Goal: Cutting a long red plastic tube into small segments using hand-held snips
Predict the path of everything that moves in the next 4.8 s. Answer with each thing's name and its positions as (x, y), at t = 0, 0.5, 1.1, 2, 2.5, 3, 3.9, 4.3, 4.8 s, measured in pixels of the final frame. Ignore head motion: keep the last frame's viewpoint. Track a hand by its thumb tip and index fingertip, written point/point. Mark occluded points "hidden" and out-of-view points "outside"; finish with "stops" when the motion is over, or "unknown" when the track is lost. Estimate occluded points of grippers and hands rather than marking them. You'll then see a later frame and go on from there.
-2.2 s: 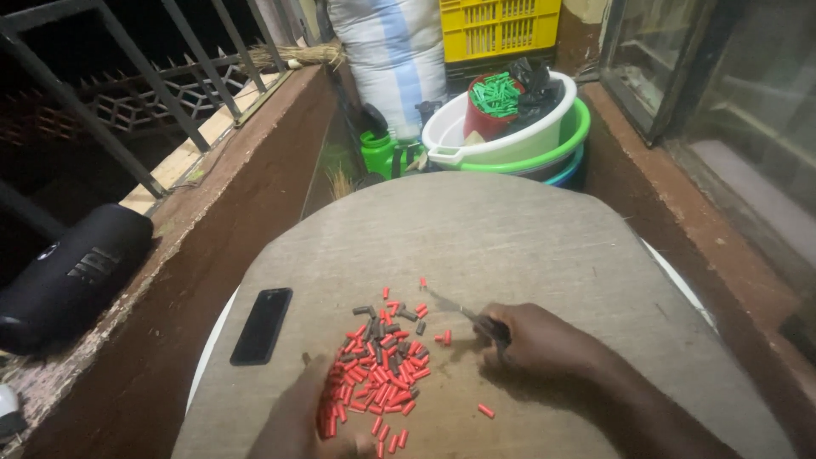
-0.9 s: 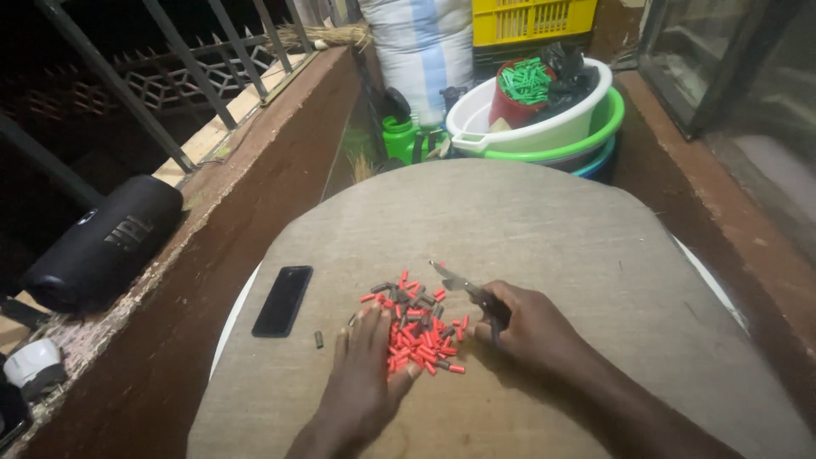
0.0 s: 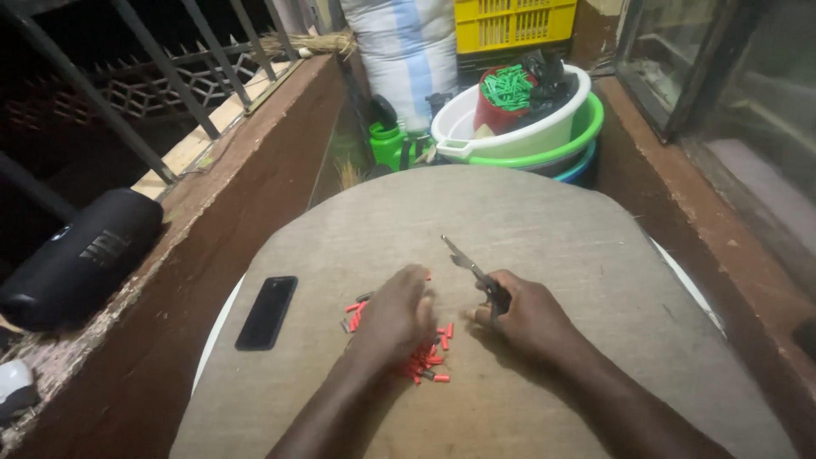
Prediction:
metal snips with black handles: (479, 274) (480, 281) (420, 386) outside outside outside outside outside (388, 458)
long dark plastic tube: hidden hidden hidden outside outside outside outside outside (277, 437)
pile of red and dark tube segments: (414, 342) (418, 341) (363, 364) stops
left hand: (424, 305)/(428, 284) (403, 331)/(425, 321) (259, 447)/(284, 451) outside outside outside outside outside (277, 454)/(273, 440)
right hand: (470, 316)/(471, 309) (469, 326)/(472, 315) (404, 433)/(403, 439) outside outside outside outside outside outside

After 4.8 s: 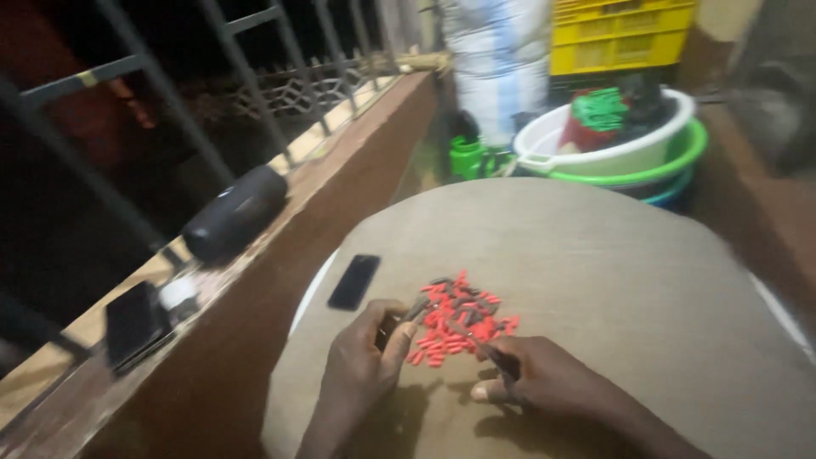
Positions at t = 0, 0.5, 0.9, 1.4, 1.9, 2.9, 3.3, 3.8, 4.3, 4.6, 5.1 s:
metal snips with black handles: (495, 356) (504, 325) (501, 321) (495, 325) (490, 332) (485, 332) stops
long dark plastic tube: (408, 316) (455, 296) (458, 303) (459, 309) (455, 307) (452, 308) (448, 307) (445, 305) (452, 313) stops
left hand: (408, 328)/(404, 318) (450, 314)/(449, 307) (456, 311)/(457, 314) (450, 317)/(458, 320) (449, 313)/(455, 321) (440, 310)/(451, 327) (436, 310)/(446, 335) (431, 309)/(445, 333) (444, 314)/(445, 343) (437, 310)/(433, 336) (446, 317)/(447, 343)
right hand: (476, 390)/(491, 371) (491, 372)/(519, 366) (483, 371)/(520, 353) (467, 379)/(517, 344) (458, 377)/(506, 352) (455, 388)/(493, 361) (450, 381)/(490, 364) (454, 378)/(511, 360) (455, 392)/(501, 360) (451, 377)/(496, 363) (458, 388)/(491, 362)

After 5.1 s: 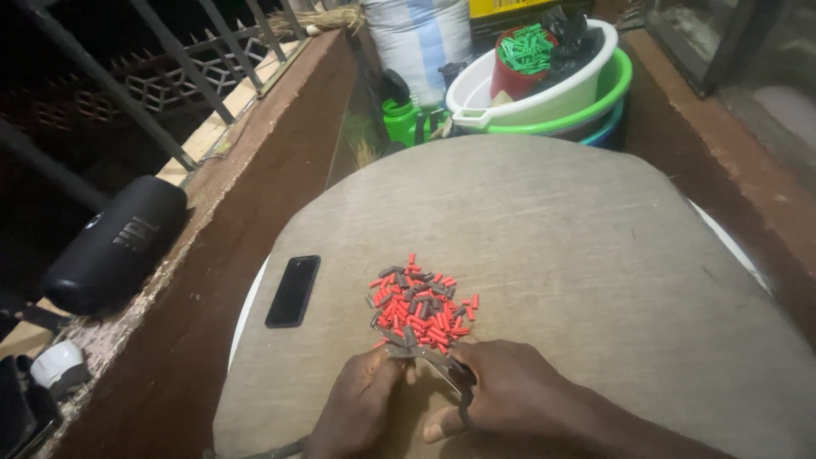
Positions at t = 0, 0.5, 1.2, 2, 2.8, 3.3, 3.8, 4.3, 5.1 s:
metal snips with black handles: (439, 362) (452, 346) (460, 347) (442, 352) (439, 360) (434, 362) (436, 366) (439, 367) (457, 341)
long dark plastic tube: (405, 344) (395, 356) (407, 335) (401, 336) (401, 345) (397, 345) (404, 352) (403, 347) (292, 425)
left hand: (399, 354)/(406, 382) (392, 357)/(416, 357) (398, 345)/(411, 344) (392, 345)/(407, 353) (393, 350)/(407, 365) (389, 354)/(409, 368) (397, 359)/(417, 370) (397, 352)/(414, 367) (382, 340)/(389, 311)
right hand: (427, 436)/(457, 389) (438, 405)/(480, 383) (448, 422)/(484, 385) (428, 430)/(457, 379) (423, 439)/(464, 386) (414, 431)/(462, 388) (421, 444)/(465, 392) (424, 422)/(459, 387) (439, 405)/(476, 372)

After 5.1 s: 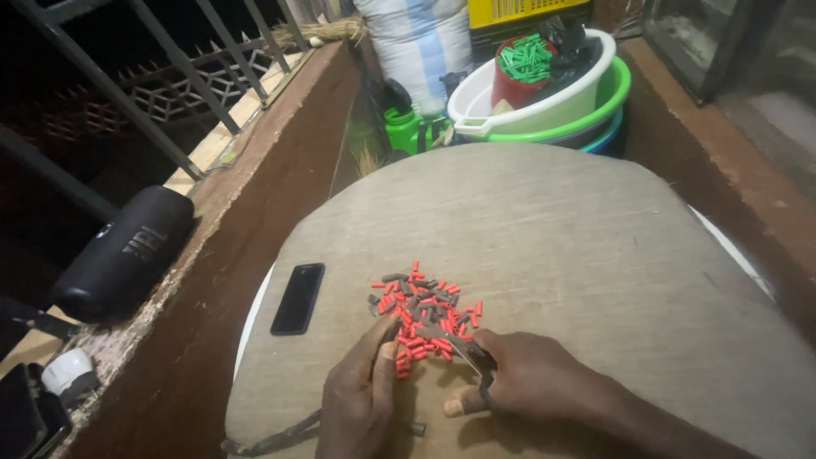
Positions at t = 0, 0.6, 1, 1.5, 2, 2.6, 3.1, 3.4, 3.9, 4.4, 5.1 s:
metal snips with black handles: (462, 348) (453, 369) (434, 367) (439, 375) (436, 370) (435, 376) (434, 374) (455, 349) (454, 363) (448, 372) (439, 375)
long dark plastic tube: (300, 432) (417, 352) (302, 439) (297, 442) (303, 439) (301, 439) (297, 443) (297, 434) (302, 427) (311, 429) (298, 435)
left hand: (387, 348)/(394, 319) (405, 360)/(421, 370) (392, 360)/(411, 367) (396, 364)/(412, 386) (392, 360)/(400, 389) (400, 366)/(396, 396) (394, 366)/(397, 396) (391, 366)/(405, 357) (393, 355)/(411, 332) (402, 357)/(422, 370) (394, 365)/(413, 382)
right hand: (445, 412)/(481, 379) (447, 449)/(469, 393) (420, 436)/(463, 401) (429, 455)/(466, 402) (419, 429)/(466, 406) (436, 453)/(466, 407) (426, 430)/(468, 407) (442, 415)/(477, 387) (454, 428)/(457, 377) (433, 445)/(455, 385) (423, 453)/(444, 394)

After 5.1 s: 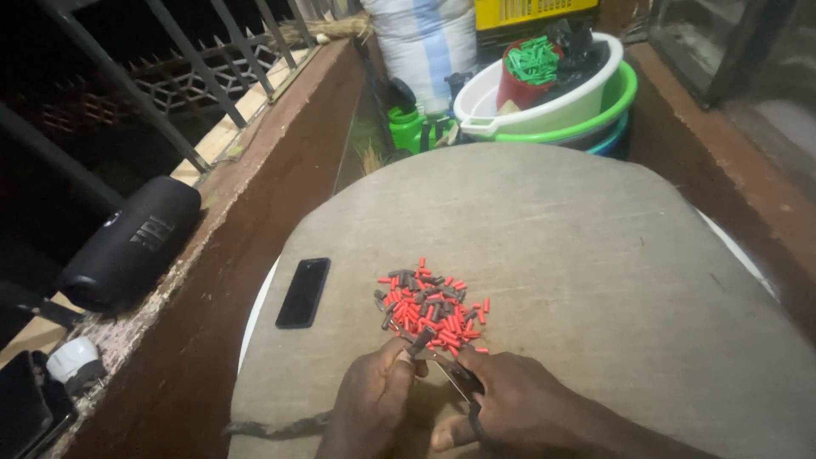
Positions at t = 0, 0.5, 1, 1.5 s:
left hand: (402, 358)/(420, 376) (405, 359)/(409, 379) (416, 362)/(409, 388) (409, 363)/(405, 376)
right hand: (432, 445)/(451, 388) (429, 429)/(482, 402) (438, 450)/(464, 389) (432, 417)/(478, 400)

